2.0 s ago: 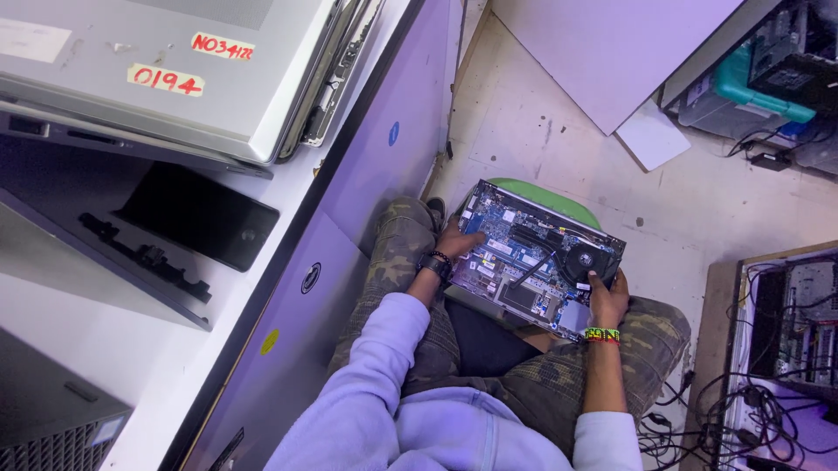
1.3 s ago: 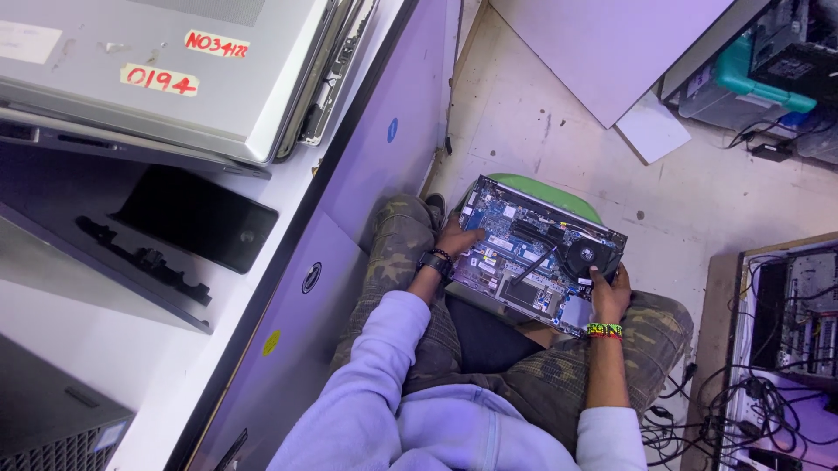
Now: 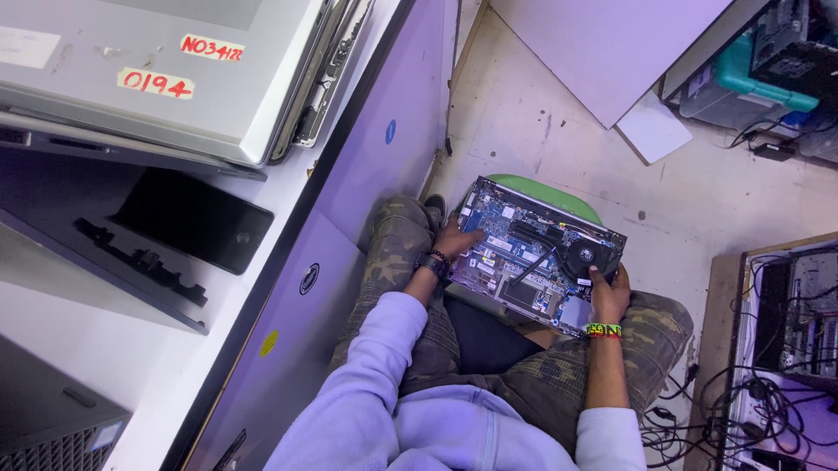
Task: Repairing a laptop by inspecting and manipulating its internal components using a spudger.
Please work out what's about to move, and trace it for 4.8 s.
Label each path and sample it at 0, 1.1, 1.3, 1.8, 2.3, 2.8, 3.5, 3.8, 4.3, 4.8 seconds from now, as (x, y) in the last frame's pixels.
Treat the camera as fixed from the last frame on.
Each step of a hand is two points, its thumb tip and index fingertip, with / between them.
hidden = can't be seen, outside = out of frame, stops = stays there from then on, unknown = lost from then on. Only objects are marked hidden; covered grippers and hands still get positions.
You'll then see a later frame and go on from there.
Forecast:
left hand: (485, 235)/(465, 220) (480, 238)/(467, 229) (478, 238)/(469, 229) (479, 238)/(464, 227) (483, 237)/(463, 229) (485, 232)/(462, 226) (484, 238)/(487, 221) (483, 235)/(485, 224) stops
right hand: (592, 262)/(612, 256) (619, 262)/(626, 258) (620, 263)/(627, 259) (615, 263)/(619, 258) (612, 264)/(615, 259) (590, 262)/(617, 253) stops

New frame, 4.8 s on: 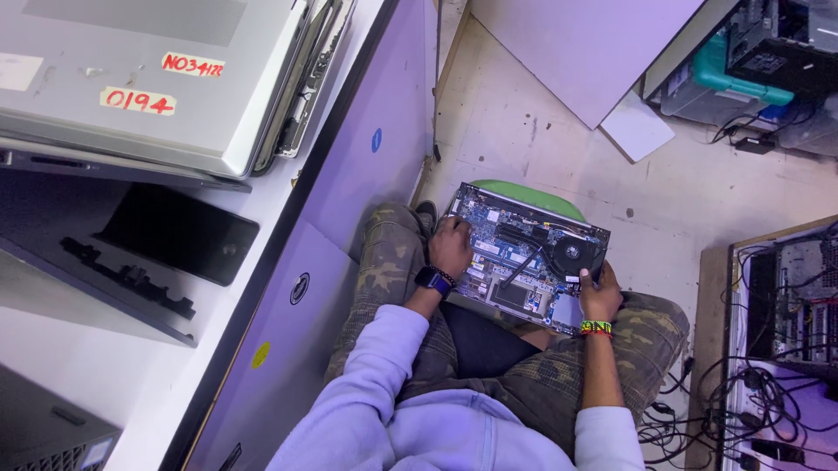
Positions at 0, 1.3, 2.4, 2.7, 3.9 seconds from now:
left hand: (468, 233)/(470, 230) (467, 233)/(464, 211) stops

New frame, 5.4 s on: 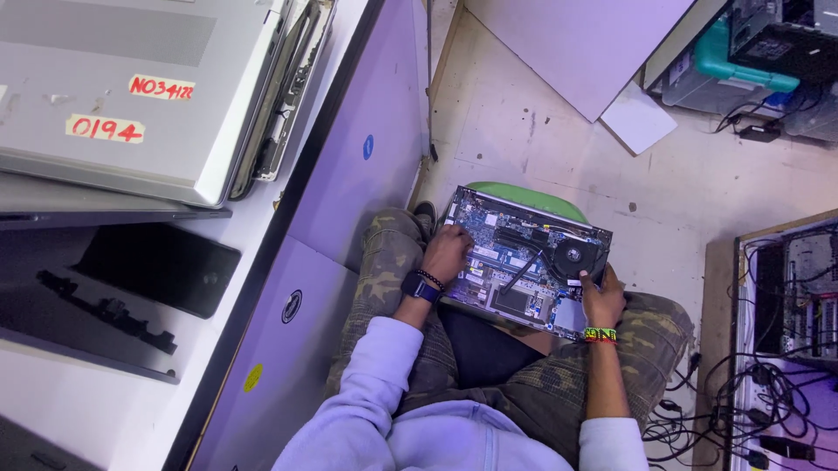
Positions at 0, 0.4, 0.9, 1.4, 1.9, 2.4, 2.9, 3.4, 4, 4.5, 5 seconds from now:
left hand: (470, 249)/(471, 247) (471, 247)/(469, 247) (471, 245)/(466, 243) (470, 244)/(464, 243) (466, 241)/(462, 230) (467, 242)/(435, 214) (467, 241)/(447, 215) stops

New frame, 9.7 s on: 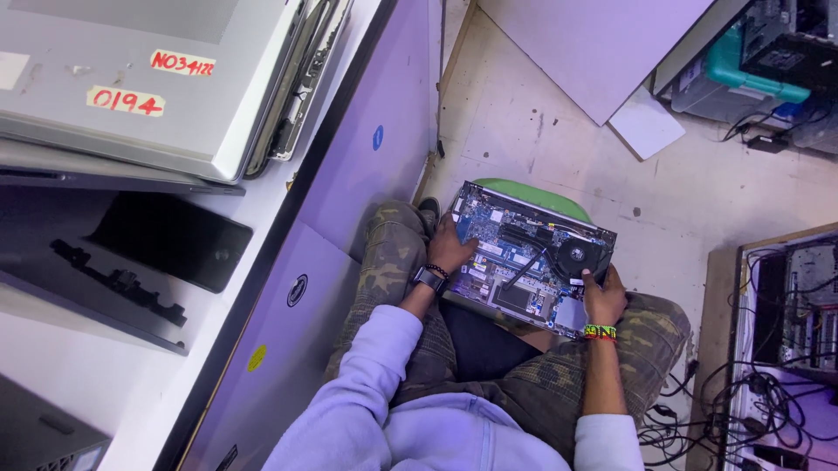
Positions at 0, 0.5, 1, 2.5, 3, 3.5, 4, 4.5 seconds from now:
left hand: (476, 238)/(450, 212) (474, 240)/(450, 213) (474, 239)/(450, 212) outside/(606, 461) outside/(615, 457) outside outside (594, 277)/(614, 274)
right hand: (586, 268)/(604, 259) (586, 269)/(606, 260) (584, 266)/(606, 259) (595, 266)/(612, 263) (585, 262)/(607, 258) (586, 261)/(607, 256) (584, 262)/(601, 255) (605, 272)/(619, 264)

